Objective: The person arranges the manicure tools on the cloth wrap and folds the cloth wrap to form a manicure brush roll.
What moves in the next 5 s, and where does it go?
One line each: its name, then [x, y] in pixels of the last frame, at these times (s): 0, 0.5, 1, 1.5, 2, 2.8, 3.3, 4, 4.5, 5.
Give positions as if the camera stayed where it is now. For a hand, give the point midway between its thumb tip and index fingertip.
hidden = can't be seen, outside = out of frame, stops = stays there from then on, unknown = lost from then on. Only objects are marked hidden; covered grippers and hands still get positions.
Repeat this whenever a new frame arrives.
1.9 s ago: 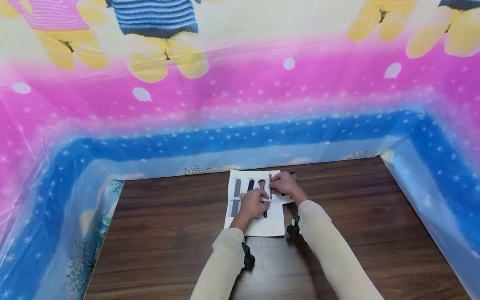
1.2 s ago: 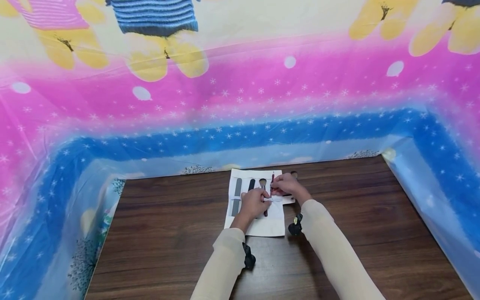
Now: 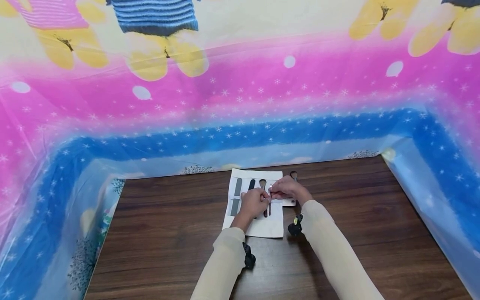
red-handled fluffy brush: [295, 179] [295, 179] [297, 188] [299, 180] [278, 174] [277, 177] [277, 178] [276, 187] [275, 190] [276, 197]
right hand: [264, 188] [269, 184] [290, 184] [290, 176] [272, 170] [271, 172] [270, 174] [269, 177] [270, 179] [271, 189]

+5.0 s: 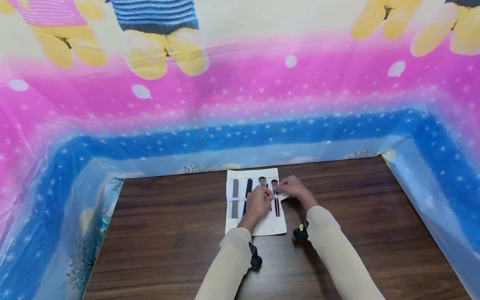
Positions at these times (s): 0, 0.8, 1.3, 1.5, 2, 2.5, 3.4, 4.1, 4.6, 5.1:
white cloth wrap: [255, 203] [255, 203] [255, 203] [255, 204] [261, 207] [269, 214] [270, 217] stops
thin red brush: [269, 198] [269, 198] [269, 198] [269, 198] [273, 196] [268, 197] [264, 207] stops
red-handled fluffy brush: [276, 197] [276, 198] [276, 198] [276, 198] [281, 194] [270, 190] [265, 199] stops
left hand: [267, 194] [225, 166] [226, 170] [226, 170] [224, 183] [228, 225] [232, 236] [235, 239] [234, 236] [233, 225]
right hand: [271, 189] [282, 205] [276, 224] [275, 224] [288, 219] [294, 188] [294, 188] [293, 235] [294, 231] [292, 220]

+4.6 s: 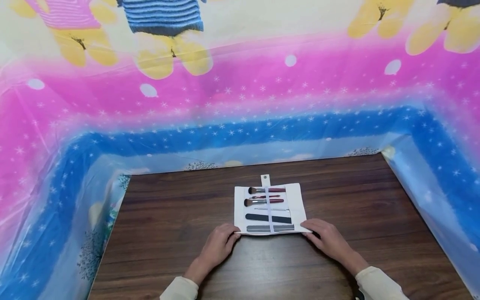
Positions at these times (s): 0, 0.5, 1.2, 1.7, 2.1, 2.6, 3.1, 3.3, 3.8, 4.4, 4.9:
left hand: [237, 230] [236, 220] [243, 226] [239, 218] [234, 207] [237, 207] [253, 206] [253, 205] [253, 206] [253, 206] [256, 208]
right hand: [294, 225] [293, 215] [290, 220] [291, 214] [287, 200] [288, 204] [273, 194] [262, 189] [259, 195] [261, 208] [261, 208]

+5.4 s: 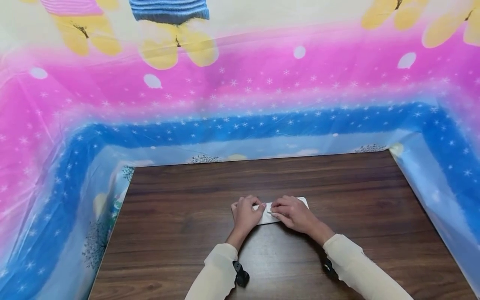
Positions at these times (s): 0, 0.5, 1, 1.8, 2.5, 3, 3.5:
right hand: [265, 209] [265, 210] [264, 210] [263, 209] [268, 198] [265, 206] [266, 207]

